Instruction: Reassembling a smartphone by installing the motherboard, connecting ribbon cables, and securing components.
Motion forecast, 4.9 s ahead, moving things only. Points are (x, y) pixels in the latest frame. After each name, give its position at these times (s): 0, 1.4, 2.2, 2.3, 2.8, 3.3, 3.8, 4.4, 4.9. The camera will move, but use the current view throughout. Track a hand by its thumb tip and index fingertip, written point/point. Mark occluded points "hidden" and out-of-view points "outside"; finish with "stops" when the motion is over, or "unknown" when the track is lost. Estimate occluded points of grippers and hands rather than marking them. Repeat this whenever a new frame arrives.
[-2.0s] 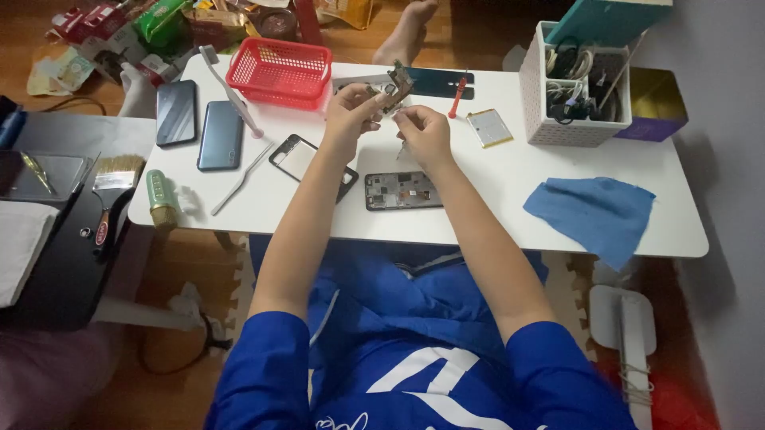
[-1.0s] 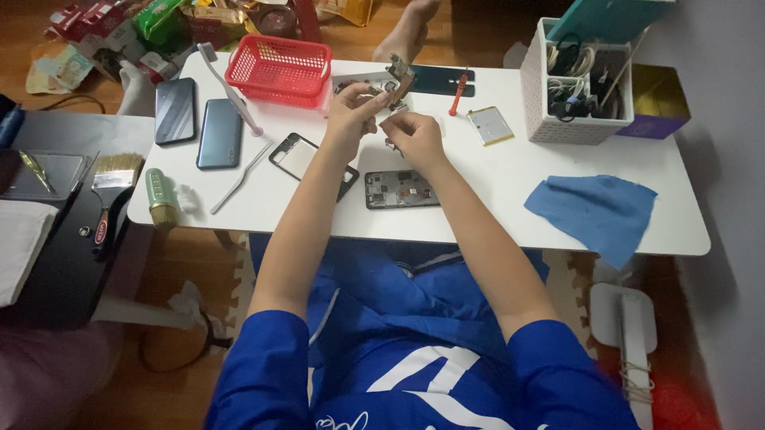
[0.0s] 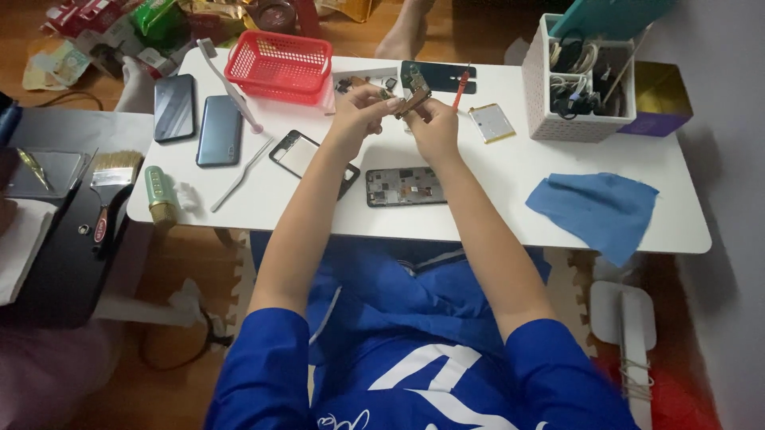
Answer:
phone motherboard with copper ribbon cable: (409, 93) (414, 97) (413, 99) (413, 100) (414, 100) (409, 99) (407, 102) (404, 108) (409, 179)
small green circuit board: (412, 127) hidden (445, 99) (447, 95) (442, 97) (438, 95) (440, 100) (435, 105) (442, 169)
left hand: (398, 101)/(392, 95) (408, 116)/(398, 106) (409, 117)/(398, 113) (409, 118)/(398, 113) (408, 119)/(399, 107) (410, 116)/(395, 111) (415, 131)/(406, 72) (410, 133)/(399, 74) (408, 200)/(416, 149)
right hand: (401, 107)/(402, 108) (422, 106)/(421, 101) (455, 77)/(438, 87) (455, 78)/(441, 85) (449, 89)/(444, 87) (427, 95)/(428, 85) (421, 99)/(431, 83) (416, 103)/(422, 97) (424, 174)/(430, 164)

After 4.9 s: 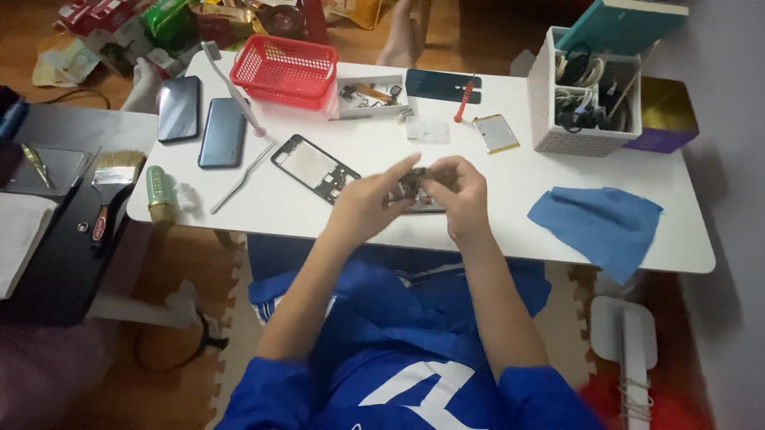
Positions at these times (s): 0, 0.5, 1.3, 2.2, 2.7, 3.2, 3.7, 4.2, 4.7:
phone motherboard with copper ribbon cable: (409, 186) (396, 195) (380, 194) (380, 192) (381, 193) (383, 201) stops
small green circuit board: (442, 178) (461, 211) (465, 184) (463, 186) (459, 181) (460, 174) (449, 188) stops
left hand: (407, 208)/(416, 156) (405, 228)/(399, 174) (392, 217)/(385, 172) (387, 206)/(384, 179) (388, 205)/(384, 178) (393, 210)/(389, 187) stops
right hand: (424, 182)/(430, 173) (457, 213)/(470, 186) (467, 188)/(478, 168) (470, 188)/(473, 178) (466, 189)/(468, 176) (465, 189)/(470, 171) (457, 196)/(462, 187) (457, 201)/(459, 196) (456, 201)/(456, 194)

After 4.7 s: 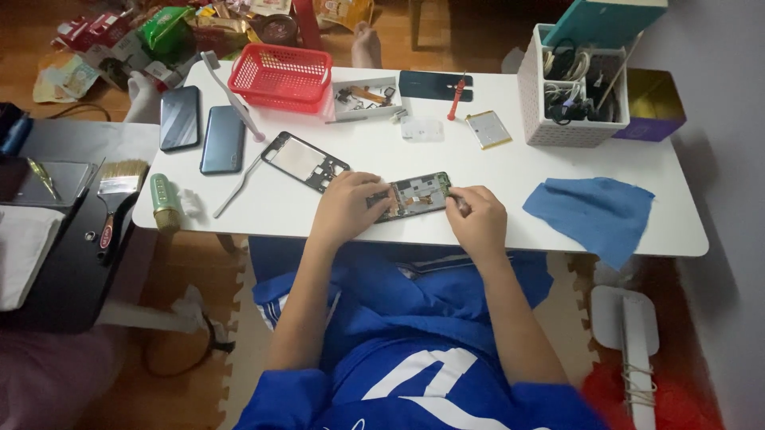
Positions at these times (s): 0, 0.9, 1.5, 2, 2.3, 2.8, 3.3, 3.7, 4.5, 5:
small green circuit board: (445, 186) (448, 189) (455, 190) (459, 199) (460, 198) (463, 193) (462, 194) (462, 201) (453, 195) (449, 194)
right hand: (452, 198)/(452, 192) (448, 198)/(455, 190) (462, 197)/(461, 191) (470, 198)/(456, 194) (473, 194)/(466, 193) (468, 200)/(466, 184) (469, 200)/(472, 183) (470, 193)/(463, 181) (456, 185)/(451, 176) (453, 187)/(451, 180)

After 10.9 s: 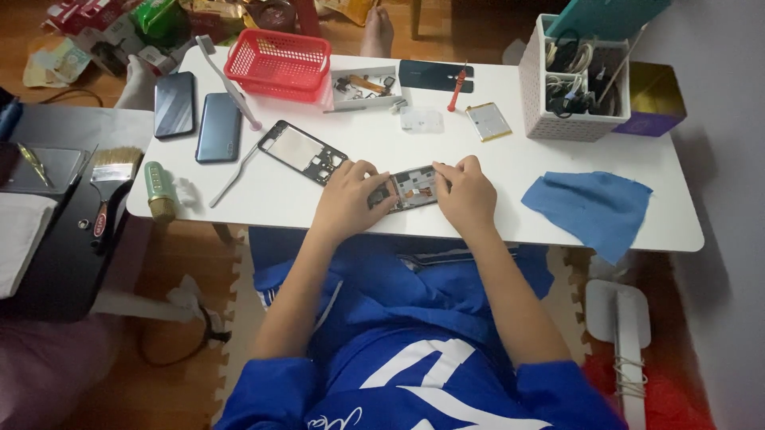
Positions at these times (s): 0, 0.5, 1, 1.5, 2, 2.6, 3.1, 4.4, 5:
left hand: (393, 200)/(387, 177) (391, 200)/(379, 178) (393, 202)/(390, 176) (395, 204)/(391, 177) (395, 203)/(390, 178) (395, 201)/(388, 179) (394, 202)/(388, 179) (400, 218)/(385, 177) (394, 213)/(381, 173)
right hand: (442, 174)/(438, 168) (444, 173)/(439, 162) (444, 185)/(419, 171) (447, 188)/(423, 171) (445, 188)/(425, 172) (444, 182)/(433, 167) (444, 180)/(435, 167) (444, 173)/(441, 153) (444, 175)/(442, 161)

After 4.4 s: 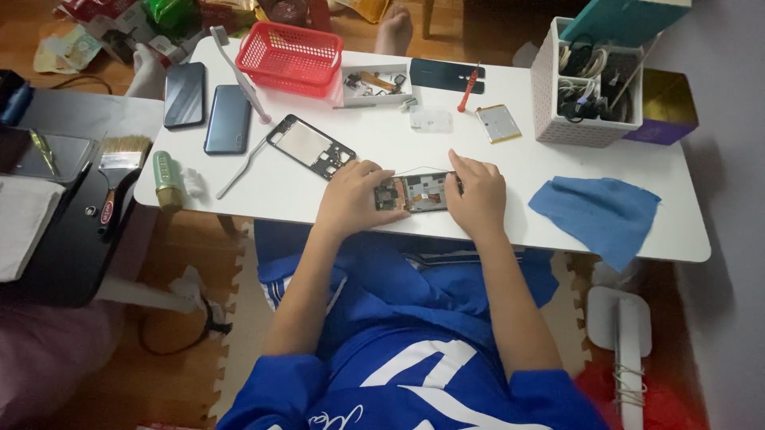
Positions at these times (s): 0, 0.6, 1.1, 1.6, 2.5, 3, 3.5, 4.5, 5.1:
left hand: (406, 217)/(393, 175) (401, 212)/(389, 171) (398, 203)/(391, 159) (398, 205)/(390, 158) (402, 208)/(390, 160) (403, 216)/(396, 158) (406, 229)/(402, 153) (410, 261)/(410, 223) (417, 257)/(418, 233)
right hand: (452, 174)/(449, 154) (452, 175)/(450, 161) (456, 173)/(454, 157) (461, 167)/(454, 158) (465, 165)/(466, 151) (434, 181)/(450, 142) (438, 178)/(445, 143) (439, 174)/(447, 143) (421, 201)/(442, 143)

